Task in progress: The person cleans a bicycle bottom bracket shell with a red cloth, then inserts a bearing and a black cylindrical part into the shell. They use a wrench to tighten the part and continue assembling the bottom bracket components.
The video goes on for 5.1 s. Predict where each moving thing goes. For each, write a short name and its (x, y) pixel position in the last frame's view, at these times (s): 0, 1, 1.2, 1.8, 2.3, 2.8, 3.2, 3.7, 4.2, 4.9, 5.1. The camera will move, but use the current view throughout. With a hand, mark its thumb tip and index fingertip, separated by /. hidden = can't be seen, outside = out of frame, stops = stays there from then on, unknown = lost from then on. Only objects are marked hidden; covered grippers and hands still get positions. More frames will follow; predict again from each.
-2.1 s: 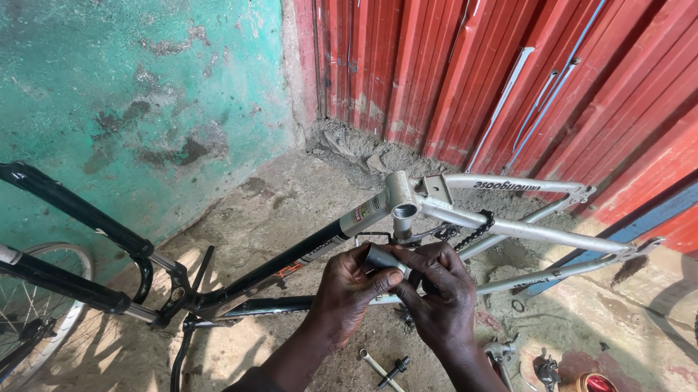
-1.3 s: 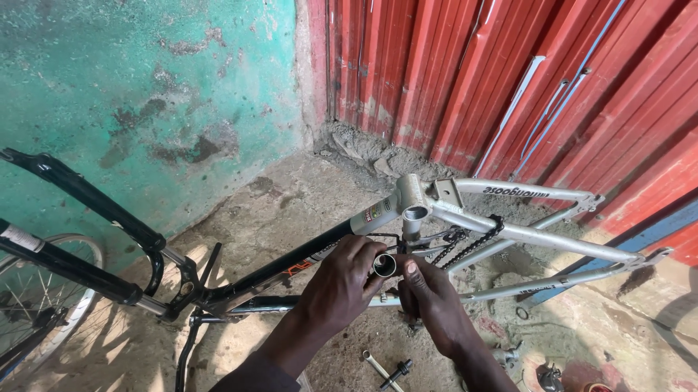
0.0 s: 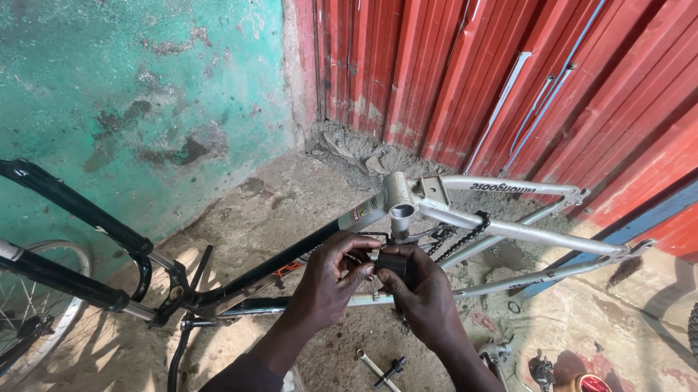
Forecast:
left hand: (371, 271)/(380, 246) (376, 283)/(381, 255) (380, 284)/(383, 256) (381, 286)/(381, 259) (380, 282)/(381, 253) (381, 284)/(383, 255) (380, 282)/(382, 254) (377, 281)/(378, 257) (373, 278)/(377, 254) stops
right hand: (380, 278)/(385, 258) (384, 275)/(385, 261) (386, 276)/(387, 261) (390, 276)/(386, 254) (394, 273)/(388, 256) (393, 276)/(388, 256) (393, 273)/(388, 257) (385, 277)/(386, 268) (389, 278)/(385, 260) (396, 278)/(393, 260) (397, 277)/(393, 262)

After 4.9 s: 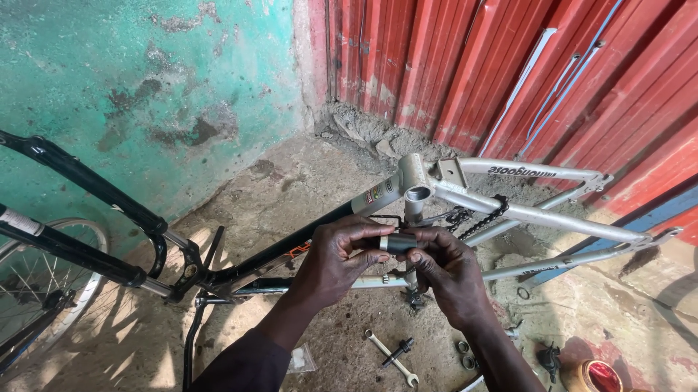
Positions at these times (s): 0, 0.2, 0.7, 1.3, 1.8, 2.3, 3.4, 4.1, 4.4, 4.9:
black cylindrical sleeve: (402, 243) (404, 244) (409, 246) hidden hidden (408, 241) (408, 246) (409, 251) (408, 252) (408, 258)
silver ring bearing: (384, 243) (385, 244) (394, 251) (398, 253) (400, 254) (390, 240) (390, 239) (390, 245) (389, 247) (388, 252)
left hand: (384, 259)/(393, 229) (386, 260)/(394, 231) (398, 263)/(397, 236) (412, 271)/(401, 245) (413, 274)/(408, 243) (394, 261)/(395, 226) (389, 254)/(394, 224) (391, 264)/(397, 236) (391, 266)/(396, 238) (387, 270)/(394, 245)
right hand: (411, 257)/(408, 240) (412, 257)/(409, 242) (416, 256)/(404, 241) (402, 266)/(391, 269) (409, 262)/(393, 254) (413, 258)/(415, 238) (401, 263)/(413, 240) (401, 272)/(407, 244) (401, 273)/(407, 246) (401, 273)/(403, 253)

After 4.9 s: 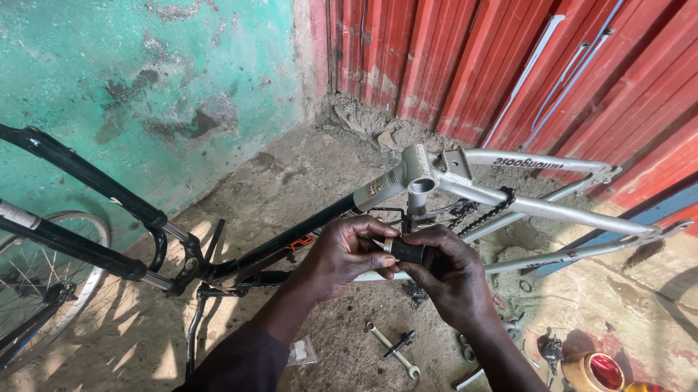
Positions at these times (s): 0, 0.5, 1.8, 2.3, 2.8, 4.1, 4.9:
silver ring bearing: (388, 245) (391, 245) (395, 236) (396, 239) (394, 242) (382, 277) hidden
left hand: (388, 264)/(395, 238) (388, 262)/(393, 239) (396, 256)/(399, 223) (400, 260)/(404, 230) (398, 263)/(403, 233) (382, 255)/(396, 265) (392, 266)/(399, 290)
right hand: (401, 266)/(404, 246) (409, 271)/(410, 244) (409, 260)/(411, 228) (408, 264)/(412, 231) (402, 267)/(414, 238) (381, 287)/(389, 276) (389, 323)/(388, 303)

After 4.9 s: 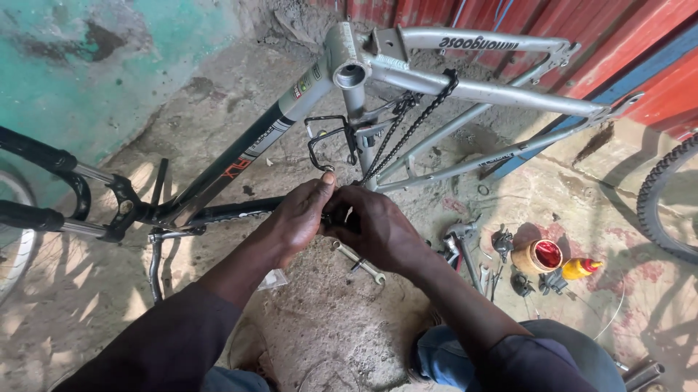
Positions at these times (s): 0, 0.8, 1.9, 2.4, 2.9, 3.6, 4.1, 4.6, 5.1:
black cylindrical sleeve: hidden hidden hidden (381, 153) (328, 154) (304, 171) (307, 169) (303, 172) (319, 167)
black bottom bracket spindle: (353, 250) (353, 250) (337, 188) (295, 166) (297, 174) (304, 171) (304, 168) (304, 171) (317, 166)
left hand: (329, 174)/(343, 200) (312, 185)/(311, 201) (310, 153)/(327, 203) (272, 157)/(284, 170) (271, 165)/(290, 182) (263, 155)/(284, 176) (267, 152)/(289, 175) (273, 159)/(291, 181) (299, 187)/(304, 166)
right hand: (332, 233)/(330, 214) (366, 262)/(369, 272) (360, 201)/(353, 194) (371, 167)/(381, 141) (321, 176)/(313, 144) (309, 195)/(305, 161) (310, 194)/(310, 160) (302, 195)/(302, 166) (321, 187)/(316, 155)

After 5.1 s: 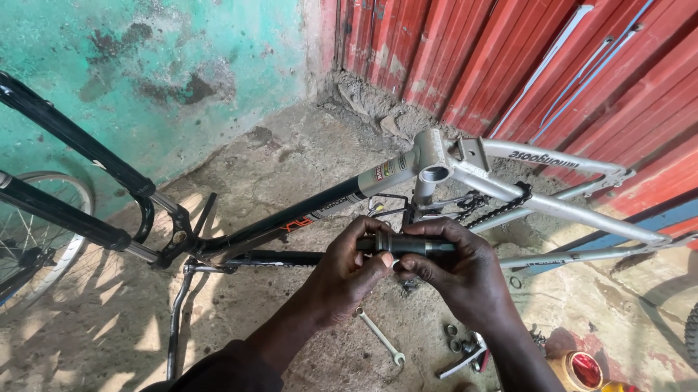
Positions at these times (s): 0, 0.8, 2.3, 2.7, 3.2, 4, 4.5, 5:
black cylindrical sleeve: (409, 246) (412, 253) (411, 258) (396, 260) (373, 277) (351, 282) (332, 278) (340, 318)
black bottom bracket spindle: (409, 246) (414, 253) (413, 258) (404, 257) (377, 282) (355, 283) (336, 277) (345, 318)
silver combination wrench: (380, 335) (380, 335) (380, 335) (380, 335) (380, 335) (380, 335) (367, 331) (353, 307)
left hand: (389, 264)/(390, 241) (391, 263)/(393, 244) (391, 269)/(394, 254) (377, 239)/(396, 248) (362, 225)/(375, 258) (343, 250)/(353, 277) (319, 251)/(334, 276) (341, 298)/(340, 313)
right hand: (408, 266)/(407, 234) (404, 285)/(407, 229) (409, 282)/(409, 221) (406, 292)/(400, 235) (381, 301)/(379, 261) (394, 356)/(395, 348) (370, 349)/(373, 348) (387, 342)/(379, 332)

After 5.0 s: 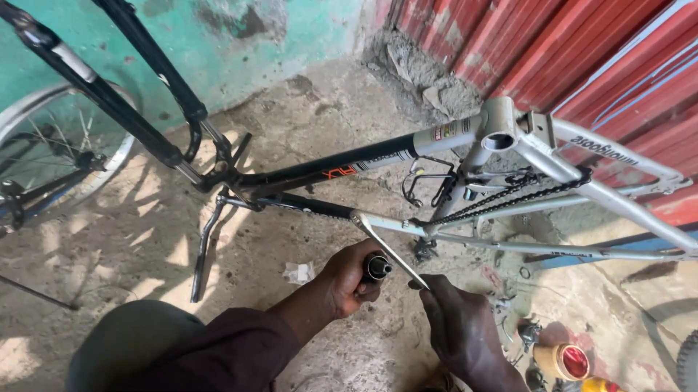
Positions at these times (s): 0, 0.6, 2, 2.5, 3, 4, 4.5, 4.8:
black cylindrical sleeve: (376, 267) (379, 276) (382, 273) (384, 270) (397, 271) (445, 258) (481, 255) (530, 256)
black bottom bracket spindle: (382, 268) (384, 279) (388, 275) (387, 272) (403, 274) (452, 260) (443, 254) (444, 250)
silver combination wrench: (395, 257) (410, 260) (392, 264) (457, 256) (454, 239) (465, 223) (512, 218) (567, 213)
left hand: (380, 249)/(378, 262) (386, 250)/(384, 265) (387, 252)/(387, 263) (391, 249)/(386, 263) (397, 241)/(398, 265) (419, 242)/(439, 249) (412, 245)/(432, 248) (412, 240)/(431, 246)
right hand: (425, 294)/(417, 285) (433, 306)/(422, 292) (413, 298)/(420, 310) (461, 290)/(440, 295) (428, 286)/(424, 256) (456, 277)/(465, 253) (494, 270)/(503, 246) (565, 257)/(536, 234)

